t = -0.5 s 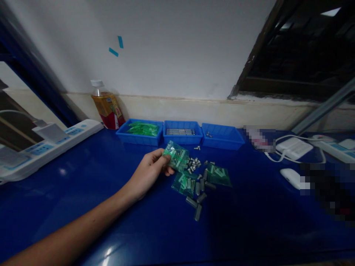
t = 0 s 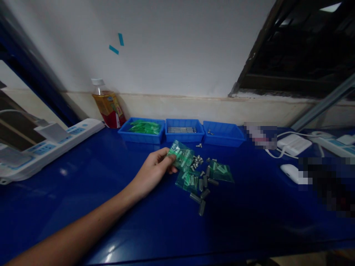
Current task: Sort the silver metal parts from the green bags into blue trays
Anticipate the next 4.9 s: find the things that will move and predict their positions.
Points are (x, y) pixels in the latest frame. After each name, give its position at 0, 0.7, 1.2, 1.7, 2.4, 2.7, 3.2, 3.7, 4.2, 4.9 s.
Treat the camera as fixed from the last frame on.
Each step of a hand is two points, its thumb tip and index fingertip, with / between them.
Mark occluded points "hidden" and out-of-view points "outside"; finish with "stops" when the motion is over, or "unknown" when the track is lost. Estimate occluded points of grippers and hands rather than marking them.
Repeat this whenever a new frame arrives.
green plastic bag of parts: (181, 155) (191, 157) (177, 148) (155, 124) (150, 127) stops
silver metal cylinder: hidden hidden hidden hidden (180, 166) (191, 168) (192, 169) (188, 144) (183, 124) hidden
left hand: (178, 156)/(174, 164) (178, 166)/(193, 162) (177, 140)/(177, 141) (152, 131)/(157, 130) (178, 168)/(179, 166) (188, 169)/(190, 170) (189, 173)/(192, 168) (185, 168)/(184, 162) (181, 168)/(182, 163) (181, 157)/(180, 166)

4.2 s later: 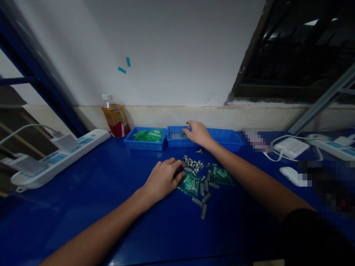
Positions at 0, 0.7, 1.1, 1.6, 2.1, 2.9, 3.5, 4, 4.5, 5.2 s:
green plastic bag of parts: (190, 184) (190, 184) (190, 184) (190, 184) (185, 174) (164, 140) (154, 135) (142, 137) stops
silver metal cylinder: (188, 169) (186, 164) (187, 135) hidden hidden hidden hidden hidden hidden hidden
left hand: (184, 173)/(185, 168) (183, 162)/(183, 170) (188, 191)/(189, 172) (175, 178)/(185, 162) (175, 166)/(182, 161) (161, 137)/(158, 131) (148, 132)/(143, 132) (188, 165)/(189, 153) (190, 169)/(193, 155) (178, 162)/(185, 159)
right hand: (184, 130)/(185, 125) (190, 170)/(184, 166) (189, 133)/(189, 124) (188, 171)/(186, 168) (186, 174)/(185, 160) (188, 171)/(183, 167) (198, 157)/(196, 151) (207, 151)/(201, 147) (201, 160)/(192, 159) (186, 158)/(184, 158)

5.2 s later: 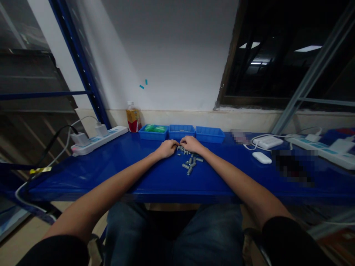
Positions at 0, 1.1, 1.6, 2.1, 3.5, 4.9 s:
small silver screw: (179, 144) (186, 133) (201, 133) hidden hidden hidden
left hand: (175, 147)/(180, 147) (181, 140)/(181, 142) (177, 150)/(179, 149) (180, 138)/(181, 130) (180, 140)/(182, 142) (180, 140)/(178, 138)
right hand: (181, 145)/(180, 146) (188, 134)/(187, 134) (201, 132)/(202, 137) (180, 142)/(178, 140) (184, 137)/(184, 138) (182, 141)/(182, 140)

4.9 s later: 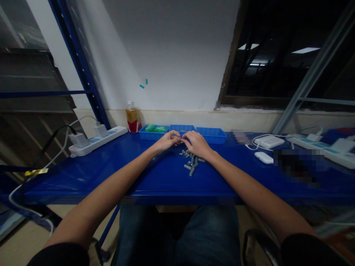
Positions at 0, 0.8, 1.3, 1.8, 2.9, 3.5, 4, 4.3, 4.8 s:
small silver screw: hidden hidden hidden (182, 140) (181, 140) (206, 130) hidden hidden hidden
left hand: (181, 139)/(180, 138) (178, 146)/(180, 145) (180, 147)/(179, 147) (180, 143)/(183, 142) (180, 141)/(180, 143) (183, 154)/(184, 153) (180, 150)/(182, 147) (181, 142)/(179, 139) (185, 144)/(186, 141)
right hand: (184, 141)/(183, 140) (181, 148)/(180, 143) (181, 148)/(179, 143) (183, 142)/(180, 141) (182, 143)/(181, 142) (206, 130)/(209, 133) (185, 141)/(186, 141) (184, 145)/(182, 143) (184, 138)/(187, 145)

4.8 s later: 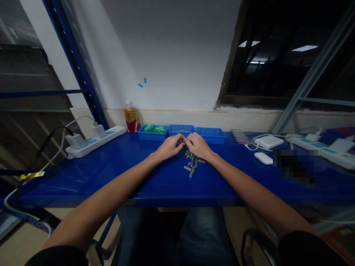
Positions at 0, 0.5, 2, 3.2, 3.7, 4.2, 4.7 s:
small silver screw: (184, 140) (186, 135) (192, 137) (200, 131) hidden hidden hidden
left hand: (185, 144)/(185, 141) (186, 134)/(185, 142) (185, 146)/(185, 143) (185, 149)/(189, 146) (185, 151)/(188, 148) (183, 150)/(184, 151) (187, 142)/(183, 139)
right hand: (184, 138)/(187, 145) (187, 136)/(186, 137) (193, 138)/(193, 138) (202, 131)/(204, 133) (191, 143)/(190, 141) (188, 146)/(187, 145) (185, 147)/(183, 146)

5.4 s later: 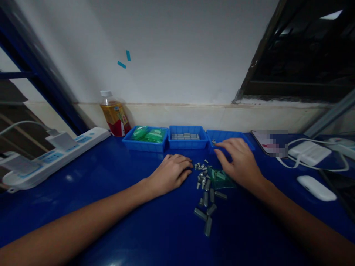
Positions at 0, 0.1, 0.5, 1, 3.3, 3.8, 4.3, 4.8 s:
small silver screw: hidden hidden (195, 170) (196, 170) (225, 142) hidden hidden hidden
right hand: (215, 153)/(214, 149) (208, 160)/(205, 156) (201, 173)/(194, 172) (198, 172)/(197, 173) (227, 140)/(227, 144) (204, 163)/(203, 161) (205, 161)/(203, 165) (204, 163)/(203, 170)

